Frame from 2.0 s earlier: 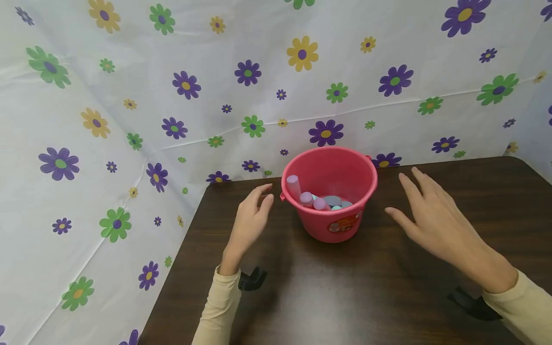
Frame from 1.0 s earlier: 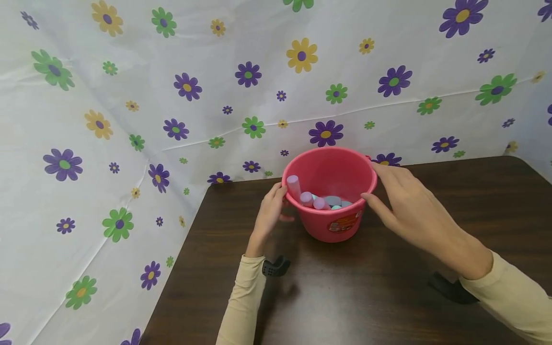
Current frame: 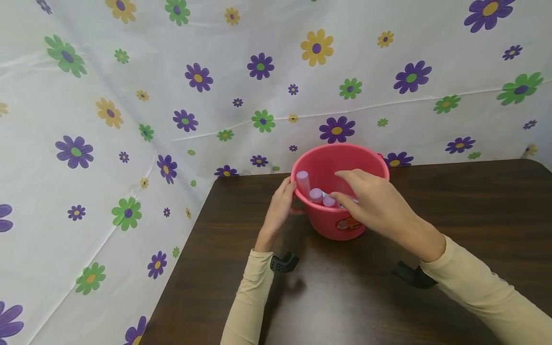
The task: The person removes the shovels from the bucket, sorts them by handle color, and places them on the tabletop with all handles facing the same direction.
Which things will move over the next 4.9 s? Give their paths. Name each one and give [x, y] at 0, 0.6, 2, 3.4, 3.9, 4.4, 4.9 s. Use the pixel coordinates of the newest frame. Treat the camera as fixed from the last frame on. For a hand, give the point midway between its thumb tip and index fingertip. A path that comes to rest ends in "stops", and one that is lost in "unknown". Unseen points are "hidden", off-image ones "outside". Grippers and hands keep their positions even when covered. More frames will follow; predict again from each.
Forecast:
right hand: [335, 190] [315, 195] [312, 205] [311, 200] [312, 196] [315, 187] [322, 177]

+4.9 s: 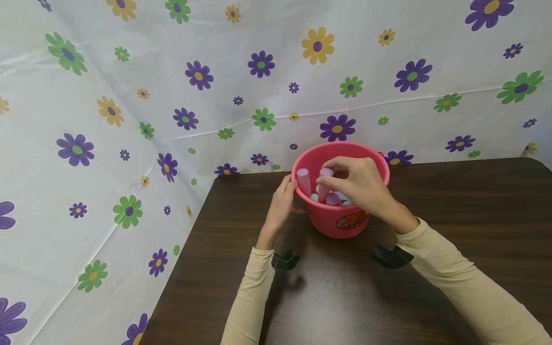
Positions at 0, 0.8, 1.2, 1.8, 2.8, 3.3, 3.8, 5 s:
purple toy shovel with pink handle: [323, 191] [328, 188] [331, 185] [333, 180] [350, 169] [363, 160] [386, 148] [425, 143]
right hand: [323, 176] [333, 164] [339, 159] [349, 155] [384, 137] [407, 126] [439, 115] [478, 112]

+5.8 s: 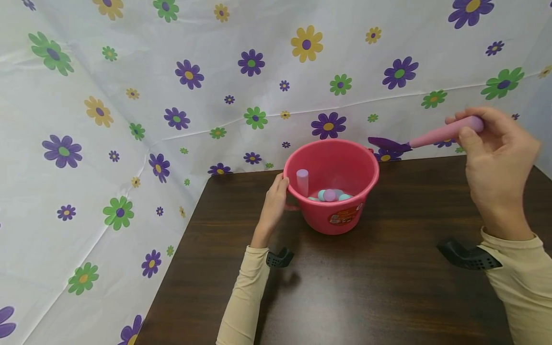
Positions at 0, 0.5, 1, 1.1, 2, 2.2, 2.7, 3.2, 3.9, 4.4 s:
purple toy shovel with pink handle: [422, 141] [426, 146] [429, 148] [428, 149] [429, 154] [427, 156] [426, 158] [421, 166] [417, 173] [414, 174]
right hand: [464, 114] [464, 121] [465, 126] [463, 126] [461, 132] [460, 135] [457, 139] [447, 147] [441, 155] [433, 159]

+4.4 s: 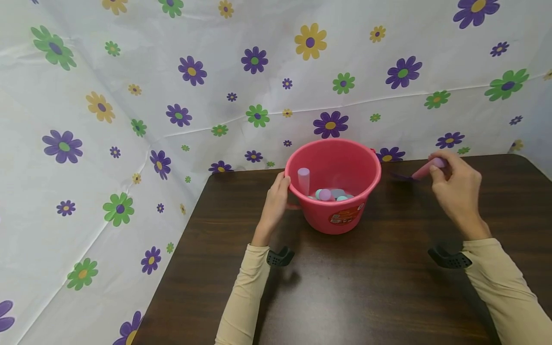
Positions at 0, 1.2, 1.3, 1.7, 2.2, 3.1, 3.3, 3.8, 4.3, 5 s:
purple toy shovel with pink handle: [417, 174] [415, 176] [415, 177] [412, 179] [409, 181] [405, 184] stops
right hand: [436, 160] [433, 172] [431, 173] [427, 179] [423, 183] [422, 192] [420, 194] [419, 198] stops

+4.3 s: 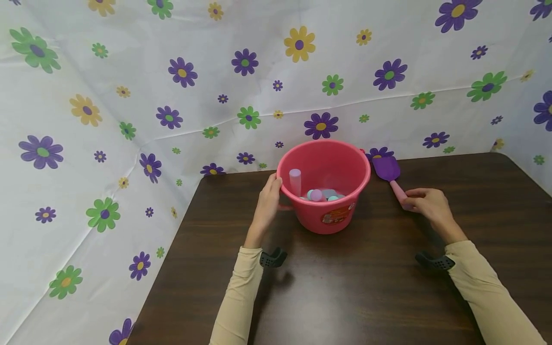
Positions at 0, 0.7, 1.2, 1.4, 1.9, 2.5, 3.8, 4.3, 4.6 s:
right hand: [408, 197] [407, 197] [407, 196] [407, 196] [408, 194] [417, 187] [401, 149] [380, 146] [367, 147]

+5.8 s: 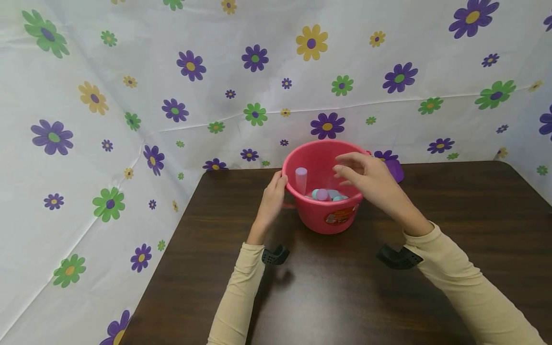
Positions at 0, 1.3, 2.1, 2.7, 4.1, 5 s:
right hand: [336, 165] [324, 171] [321, 172] [321, 172] [309, 182] [302, 185]

